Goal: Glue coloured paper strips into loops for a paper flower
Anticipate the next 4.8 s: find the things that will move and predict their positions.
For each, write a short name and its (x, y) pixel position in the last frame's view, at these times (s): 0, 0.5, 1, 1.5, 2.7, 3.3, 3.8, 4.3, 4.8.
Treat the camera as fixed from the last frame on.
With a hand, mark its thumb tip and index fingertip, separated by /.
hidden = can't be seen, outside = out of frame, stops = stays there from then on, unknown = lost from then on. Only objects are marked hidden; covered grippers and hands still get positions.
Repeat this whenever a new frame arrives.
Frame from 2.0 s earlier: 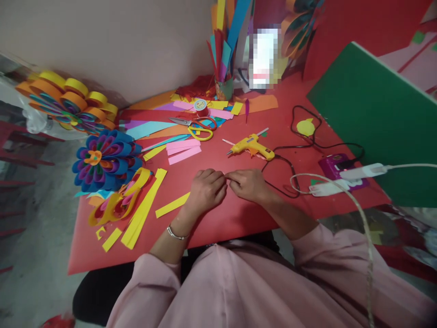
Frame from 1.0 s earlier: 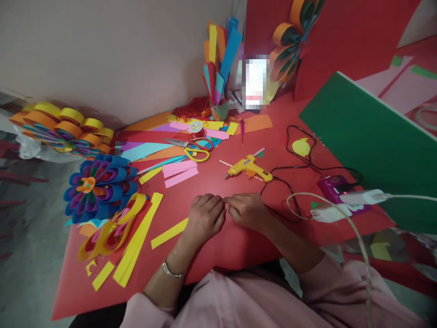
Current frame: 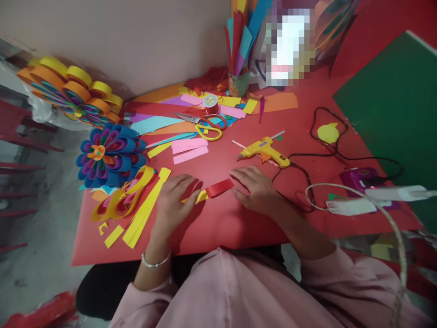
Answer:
yellow hot glue gun: (262, 149) (262, 149) (262, 149) (262, 149) (262, 149) (262, 148) (263, 147) (253, 158) (250, 161)
yellow paper strip: (195, 198) (187, 203) (191, 204) (197, 197) (225, 178) (227, 179) stops
red and pink paper loop: (220, 189) (220, 189) (220, 190) (218, 197) (229, 185) (229, 186) (229, 186) (232, 183) (231, 182)
left hand: (198, 190)/(198, 180) (179, 211)/(173, 206) (185, 211)/(180, 208) (206, 208)/(204, 186) (218, 186)/(221, 180) (219, 187)/(224, 181) (220, 188)/(224, 180) (222, 190)/(225, 186) (222, 189)/(225, 185)
right hand: (234, 188)/(227, 172) (227, 189)/(220, 175) (227, 190)/(220, 177) (231, 192)/(218, 186) (229, 190)/(225, 176) (256, 158)/(274, 147) (259, 156)/(272, 150) (259, 165)/(264, 155) (261, 168)/(260, 156)

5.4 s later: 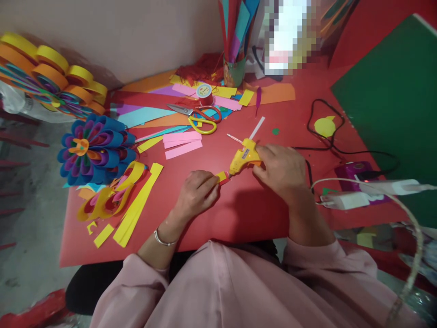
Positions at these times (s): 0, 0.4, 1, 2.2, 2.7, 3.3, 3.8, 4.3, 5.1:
yellow hot glue gun: (246, 155) (245, 152) (248, 152) (258, 144) stops
right hand: (258, 162)/(255, 150) (258, 159)/(255, 148) (257, 160)/(257, 152) (234, 173)/(234, 175) (232, 173)/(234, 175) (236, 178)/(229, 176) (233, 187)/(227, 175) (233, 186)/(227, 176) (234, 181)/(232, 180)

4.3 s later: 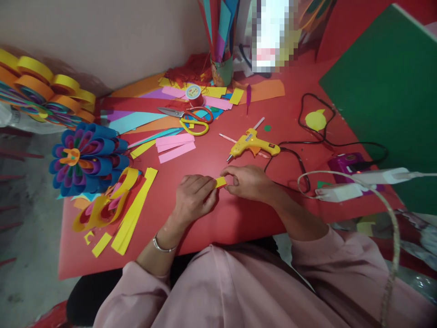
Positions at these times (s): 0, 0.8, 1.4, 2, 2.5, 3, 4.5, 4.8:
left hand: (215, 188)/(219, 184) (215, 189)/(218, 185) (215, 189)/(217, 185) (215, 189)/(217, 186) (221, 192)/(226, 187) (223, 192)/(225, 187) stops
right hand: (228, 186)/(222, 176) (229, 180)/(227, 180) (232, 181)/(225, 180) (233, 179)/(223, 178) (232, 179)/(222, 179) (232, 179)/(222, 179) (237, 170)/(227, 171) (238, 169)/(229, 168)

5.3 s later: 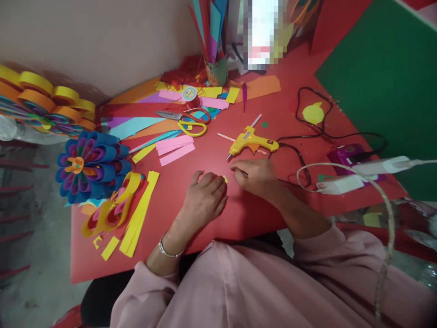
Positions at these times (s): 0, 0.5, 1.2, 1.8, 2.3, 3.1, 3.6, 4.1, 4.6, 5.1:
right hand: (236, 168)/(230, 168) (230, 183)/(224, 170) (234, 179)/(235, 181) (234, 181)/(236, 184) (235, 180)/(237, 183) (234, 180)/(236, 184) (234, 180)/(237, 184) (233, 181)/(238, 184) (229, 180)/(240, 186) (203, 268)/(212, 261)

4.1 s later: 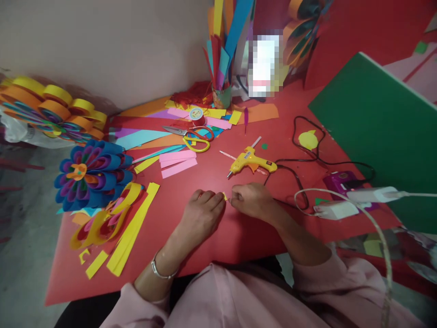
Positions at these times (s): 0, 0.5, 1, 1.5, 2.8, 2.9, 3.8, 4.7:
right hand: (233, 198)/(237, 202) (229, 197)/(239, 204) (196, 293)/(206, 286) unknown

